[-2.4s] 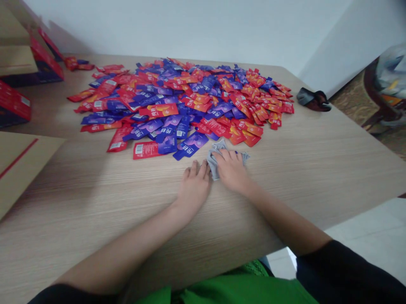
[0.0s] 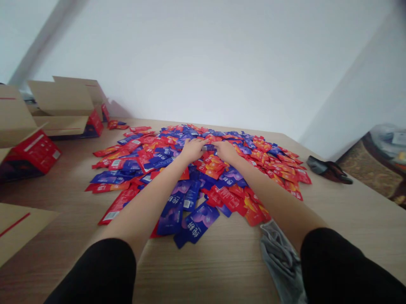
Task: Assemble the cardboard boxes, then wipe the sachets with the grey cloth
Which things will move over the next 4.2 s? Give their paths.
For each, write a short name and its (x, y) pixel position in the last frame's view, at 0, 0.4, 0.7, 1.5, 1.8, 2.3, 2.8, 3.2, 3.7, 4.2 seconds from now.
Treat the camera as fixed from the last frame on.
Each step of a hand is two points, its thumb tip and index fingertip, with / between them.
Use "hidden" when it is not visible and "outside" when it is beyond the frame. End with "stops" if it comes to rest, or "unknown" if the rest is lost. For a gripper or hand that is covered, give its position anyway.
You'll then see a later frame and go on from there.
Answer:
grey cloth: (282, 260) (282, 260) (282, 260) (290, 260) (241, 283) (272, 287) (274, 267) (241, 270) (246, 276) (277, 269)
purple sachet: (209, 148) (212, 181) (222, 289) outside (225, 298) (235, 293) (236, 289) (224, 302) outside (238, 280)
left hand: (204, 151)/(207, 144) (201, 181)/(202, 182) outside outside/(229, 287) outside/(217, 298) outside outside outside outside/(218, 298) (226, 300)/(215, 260)
right hand: (218, 148)/(211, 145) (226, 181)/(210, 176) (229, 296)/(211, 293) (281, 256)/(269, 240) (239, 291)/(227, 273) (264, 283)/(255, 262) (265, 270)/(256, 252) (232, 294)/(222, 273) (239, 301)/(227, 280) (275, 262)/(266, 248)

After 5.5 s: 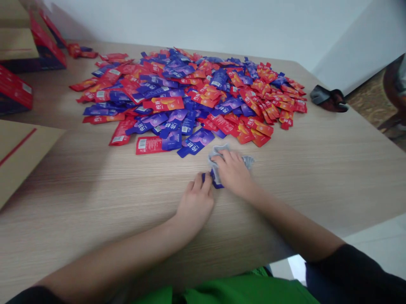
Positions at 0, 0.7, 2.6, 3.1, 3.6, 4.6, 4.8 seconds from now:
grey cloth: (223, 160) (223, 169) (266, 165) (266, 165) (266, 165) (266, 165) (263, 170)
purple sachet: (216, 180) (224, 178) hidden hidden hidden hidden hidden
purple sachet: hidden hidden hidden hidden (204, 64) (217, 170) (222, 172)
left hand: (207, 192)/(209, 184) (208, 193)/(210, 185) (198, 84)/(202, 81) (187, 85)/(186, 74) (199, 75)/(199, 57) (202, 168)/(204, 167) (207, 183)/(212, 168)
right hand: (217, 167)/(211, 161) (213, 177)/(207, 171) (216, 86)/(205, 78) (202, 79)/(209, 70) unknown

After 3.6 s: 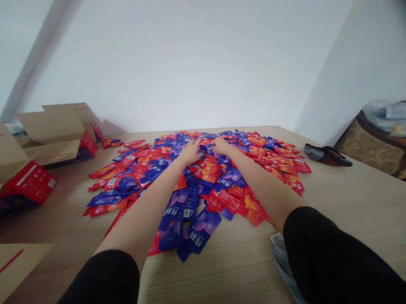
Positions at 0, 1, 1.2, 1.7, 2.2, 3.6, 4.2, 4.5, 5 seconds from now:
grey cloth: (284, 263) (284, 263) (305, 288) (249, 272) (269, 255) (279, 267) (281, 264) (285, 275) (292, 267)
purple sachet: (206, 145) (237, 284) (245, 293) (234, 285) (240, 276) (249, 284) (248, 282) (250, 273) outside
left hand: (202, 153)/(201, 141) (215, 284)/(218, 279) outside/(229, 283) outside/(227, 297) outside/(227, 288) outside/(237, 298) outside/(231, 295) (244, 299)/(226, 262) outside/(235, 295)

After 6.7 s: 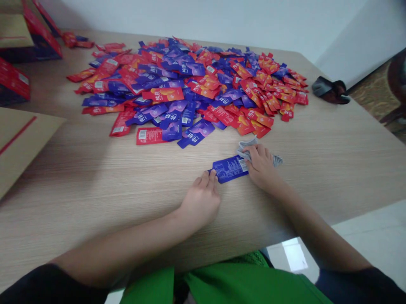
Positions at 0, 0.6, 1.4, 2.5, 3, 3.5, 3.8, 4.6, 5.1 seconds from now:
grey cloth: (252, 152) (253, 152) (218, 154) (238, 156) stops
purple sachet: (230, 169) (231, 169) (216, 188) (207, 144) (183, 44) (183, 66) (195, 69) hidden hidden
red and orange sachet: hidden hidden hidden hidden hidden hidden hidden (207, 60) (211, 21)
left hand: (214, 197)/(215, 179) (213, 194)/(215, 178) (211, 183)/(208, 172) (192, 152)/(205, 140) (181, 62)/(179, 53) (176, 66)/(173, 58) (187, 65)/(189, 56) (206, 64)/(202, 55) (210, 31)/(206, 45)
right hand: (245, 159)/(240, 152) (249, 159)/(244, 153) (211, 161)/(204, 159) (216, 143)/(211, 142) (192, 52)/(188, 49) (197, 65)/(199, 53) (207, 71)/(217, 65) (211, 65)/(210, 65) (224, 15)/(226, 4)

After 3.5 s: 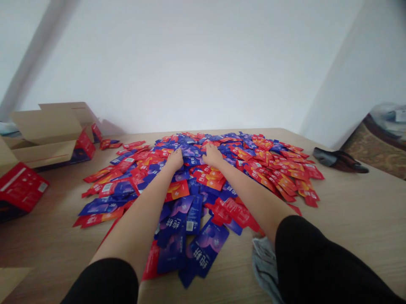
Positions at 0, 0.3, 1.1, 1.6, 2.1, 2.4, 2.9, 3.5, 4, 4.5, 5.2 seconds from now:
grey cloth: (266, 267) (266, 267) (266, 267) (266, 267) (266, 267) (266, 267) (266, 267) (281, 260) (255, 292) (257, 290) (245, 275)
purple sachet: (193, 156) (203, 157) hidden hidden hidden hidden hidden hidden hidden hidden hidden
red and orange sachet: hidden hidden (213, 149) (214, 133) (225, 241) (233, 299) outside outside outside outside outside
left hand: (187, 157)/(184, 151) (197, 156)/(197, 148) (213, 152)/(208, 145) (215, 140)/(212, 145) (221, 256)/(211, 266) outside outside outside outside outside outside
right hand: (205, 154)/(206, 145) (214, 157)/(222, 150) (217, 152)/(216, 151) (225, 129)/(224, 122) (239, 231)/(251, 234) outside/(249, 301) outside (275, 280)/(264, 255) outside outside outside/(220, 290)

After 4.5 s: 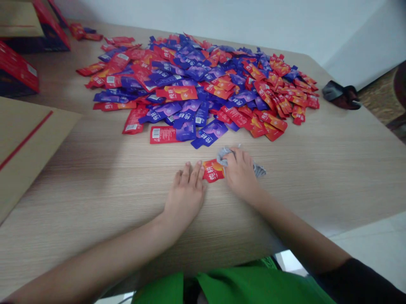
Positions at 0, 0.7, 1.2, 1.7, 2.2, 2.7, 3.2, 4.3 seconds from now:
grey cloth: (233, 160) (228, 154) (232, 157) (237, 148) (244, 157) (240, 157) (250, 159) (233, 150)
red and orange sachet: (214, 171) (213, 171) (214, 173) (223, 169) (224, 169) (224, 169) (224, 162) (220, 169)
left hand: (202, 185)/(203, 168) (204, 186)/(204, 168) (205, 185)/(205, 168) (205, 186)/(206, 169) (202, 184)/(206, 168) (208, 191)/(214, 175) (208, 191)/(215, 173) (214, 194)/(218, 174)
right hand: (227, 166)/(223, 160) (215, 160)/(213, 152) (221, 160)/(214, 155) (233, 153)/(227, 152) (235, 158)/(234, 156) (234, 161)/(231, 159) (247, 160)/(245, 161) (224, 158)/(216, 149)

